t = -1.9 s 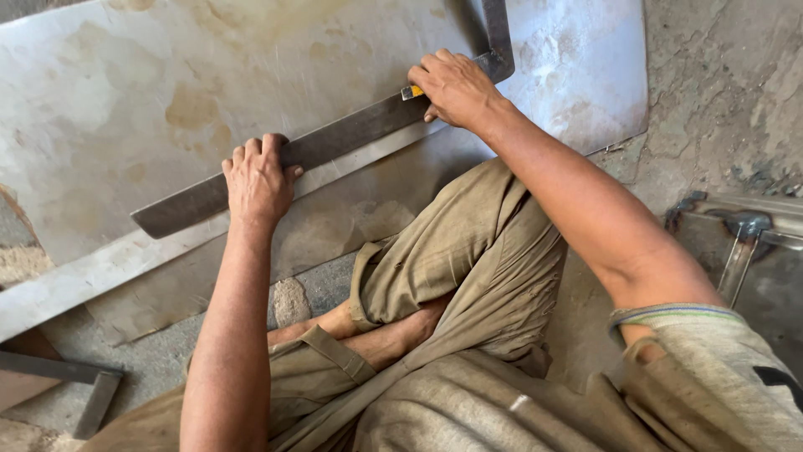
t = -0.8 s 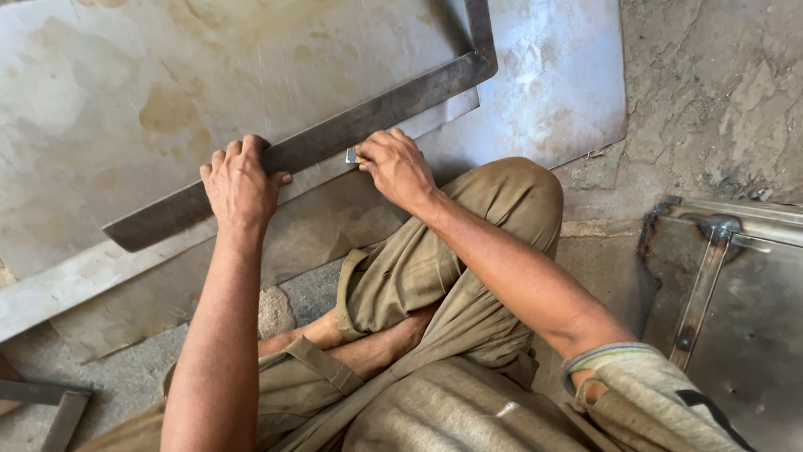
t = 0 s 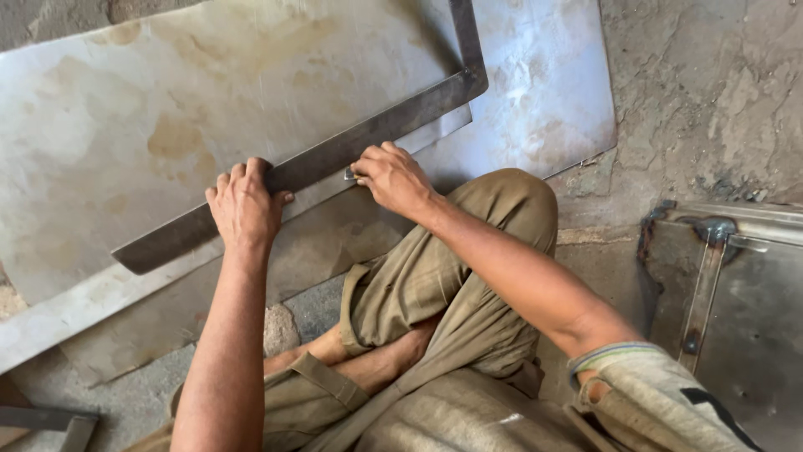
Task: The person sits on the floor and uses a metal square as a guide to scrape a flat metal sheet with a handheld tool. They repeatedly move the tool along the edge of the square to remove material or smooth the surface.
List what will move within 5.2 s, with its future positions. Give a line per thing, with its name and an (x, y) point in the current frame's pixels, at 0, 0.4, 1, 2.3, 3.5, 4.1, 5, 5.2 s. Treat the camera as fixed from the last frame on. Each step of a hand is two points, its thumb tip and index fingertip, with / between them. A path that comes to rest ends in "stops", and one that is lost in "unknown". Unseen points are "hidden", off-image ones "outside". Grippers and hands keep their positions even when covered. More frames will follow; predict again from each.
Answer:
large L-shaped steel square: (326, 157) (325, 158) (327, 157) (454, 232) (498, 294) (502, 292) (493, 288) (495, 288)
yellow utility knife: (356, 176) (365, 189) hidden (564, 197) (561, 266) (563, 265) (518, 312) (514, 313)
left hand: (291, 195)/(265, 169) (292, 195)/(263, 168) (293, 195)/(266, 170) (395, 284)/(345, 244) (444, 335)/(424, 311) (449, 337)/(425, 319) stops
right hand: (360, 178)/(357, 168) (367, 193)/(365, 184) (378, 200)/(372, 194) (542, 214)/(565, 170) (558, 276)/(561, 251) (559, 277)/(563, 249) (519, 317)/(518, 308) (523, 324)/(516, 319)

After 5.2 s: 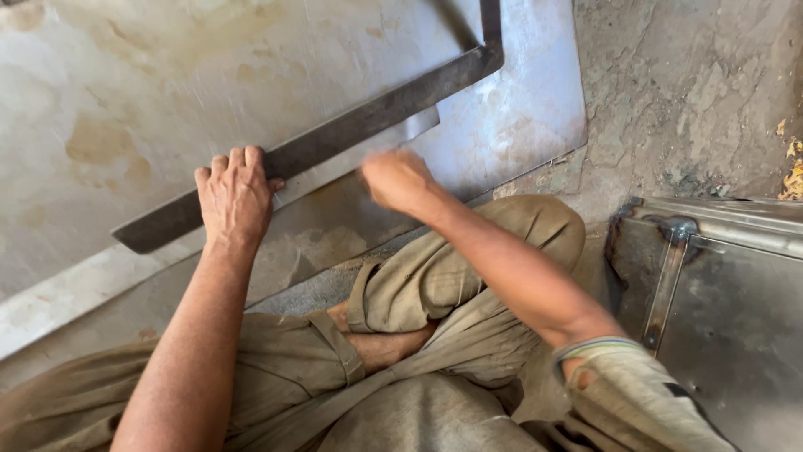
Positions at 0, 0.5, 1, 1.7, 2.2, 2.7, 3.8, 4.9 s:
large L-shaped steel square: (333, 137) (324, 134) (317, 136) (311, 136) (310, 135) (306, 136) (299, 135) (295, 132)
yellow utility knife: (354, 163) (351, 170) (373, 144) (360, 155) (373, 144) (386, 132) (390, 151) (403, 119)
left hand: (283, 181)/(253, 161) (276, 179)/(248, 161) (271, 182)/(241, 164) (262, 181)/(233, 160) (259, 180)/(230, 157) (254, 183)/(223, 161) (251, 180)/(220, 157) (241, 178)/(210, 154)
right hand: (369, 180)/(362, 175) (360, 178)/(354, 172) (374, 153)/(371, 138) (365, 165)/(366, 157) (372, 168)/(370, 164) (385, 140)/(384, 128) (394, 160)/(391, 153) (400, 126)/(399, 113)

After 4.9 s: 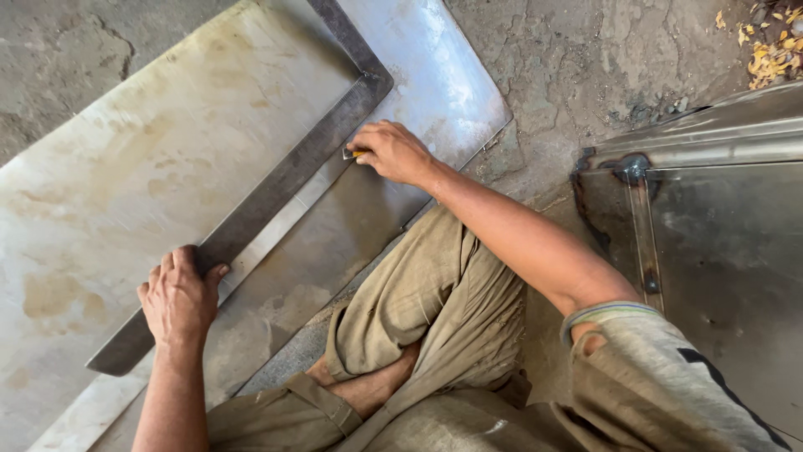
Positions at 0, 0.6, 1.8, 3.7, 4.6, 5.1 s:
large L-shaped steel square: (263, 203) (256, 203) (186, 113) stops
small dark try square: hidden hidden outside outside (284, 114) (279, 110)
long shiny metal strip: (136, 374) (136, 374) (122, 354) (94, 243) stops
yellow utility knife: (356, 154) (370, 157) hidden (351, 141) (318, 187) (376, 178)
left hand: (226, 266)/(191, 255) (224, 263)/(189, 252) (261, 266)/(215, 239) outside (299, 196)/(294, 169) (299, 197)/(297, 163)
right hand: (356, 162)/(351, 151) (366, 170)/(362, 157) (338, 157)/(364, 147) (341, 151)/(348, 138) (332, 190)/(324, 174) (370, 176)/(365, 168)

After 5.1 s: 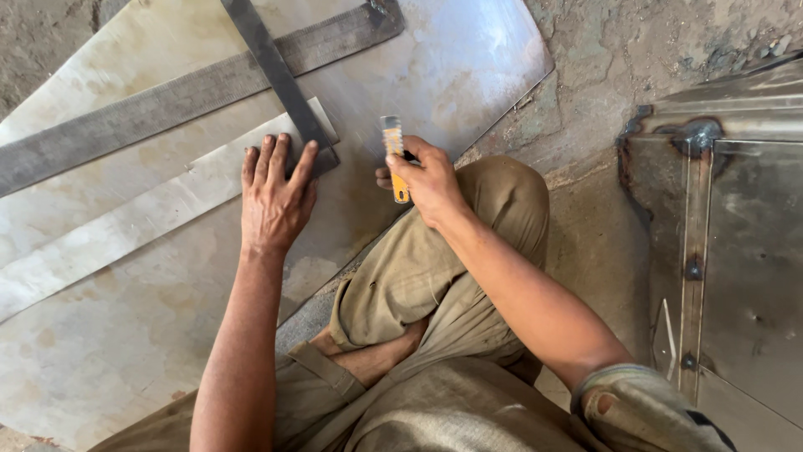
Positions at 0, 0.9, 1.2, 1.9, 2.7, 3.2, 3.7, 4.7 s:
small dark try square: (286, 88) (284, 95) (288, 151) (288, 162) (279, 154) (299, 79) (291, 83) (293, 85)
long shiny metal strip: (125, 227) (125, 227) (106, 236) (100, 236) stops
yellow utility knife: (397, 161) (364, 116) (332, 105) (327, 96) (326, 132) (325, 153) (321, 157) (380, 146)
left hand: (313, 181)/(310, 145) (315, 184)/(310, 153) (304, 219)/(299, 200) (273, 170)/(228, 123) (293, 247)/(262, 192) (293, 200)/(253, 162) (306, 176)/(293, 147) (324, 172)/(315, 135)
right hand: (389, 160)/(384, 149) (358, 125)/(371, 123) (310, 116)/(339, 112) (301, 96)/(331, 122) (321, 212)/(304, 204) (333, 145)/(325, 130) (341, 154)/(325, 132) (377, 147)/(378, 141)

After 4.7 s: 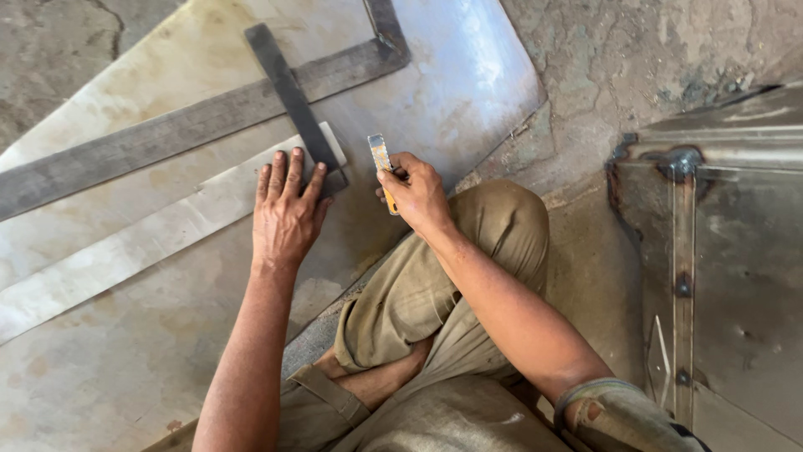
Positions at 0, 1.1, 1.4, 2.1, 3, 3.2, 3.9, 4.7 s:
yellow utility knife: (384, 173) (338, 145) (339, 158) (378, 205) hidden hidden hidden hidden
left hand: (329, 197)/(322, 162) (332, 193)/(321, 162) (333, 192)/(322, 161) (330, 188)/(317, 152) (287, 422)/(280, 404) (391, 357)/(387, 339) (379, 341)/(371, 320) outside
right hand: (381, 174)/(382, 168) (340, 160)/(338, 122) (342, 166)/(336, 133) (374, 205)/(369, 168) (458, 255)/(454, 243) (459, 273)/(451, 260) (576, 256)/(577, 250) (573, 270)/(573, 253)

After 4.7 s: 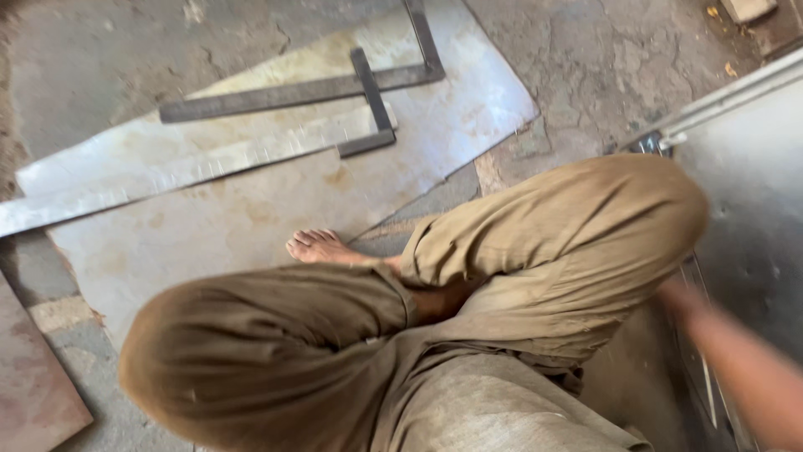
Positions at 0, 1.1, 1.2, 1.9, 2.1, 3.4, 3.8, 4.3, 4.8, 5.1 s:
small dark try square: (375, 100) (375, 100) (375, 100) (375, 100) (374, 108) (351, 106) stops
yellow utility knife: hidden (341, 84) (343, 40) (412, 167) (394, 171) (378, 167) (378, 169) (379, 172) (380, 137) (375, 159)
left hand: (196, 409)/(164, 414) (229, 410)/(200, 403) (222, 394)/(193, 387) (314, 187)/(303, 161) (355, 179)/(348, 159) (340, 185)/(333, 168) (340, 185)/(333, 168) (346, 187)/(338, 164) (359, 178)/(360, 149) (359, 180)/(360, 152)
right hand: (588, 267)/(588, 260) (354, 88)/(343, 73) (360, 51)/(350, 34) (410, 169)/(413, 154) (390, 176)/(396, 159) (377, 172)/(376, 155) (377, 174)/(377, 156) (377, 176)/(380, 161) (382, 143)/(384, 131) (380, 162)/(377, 146)

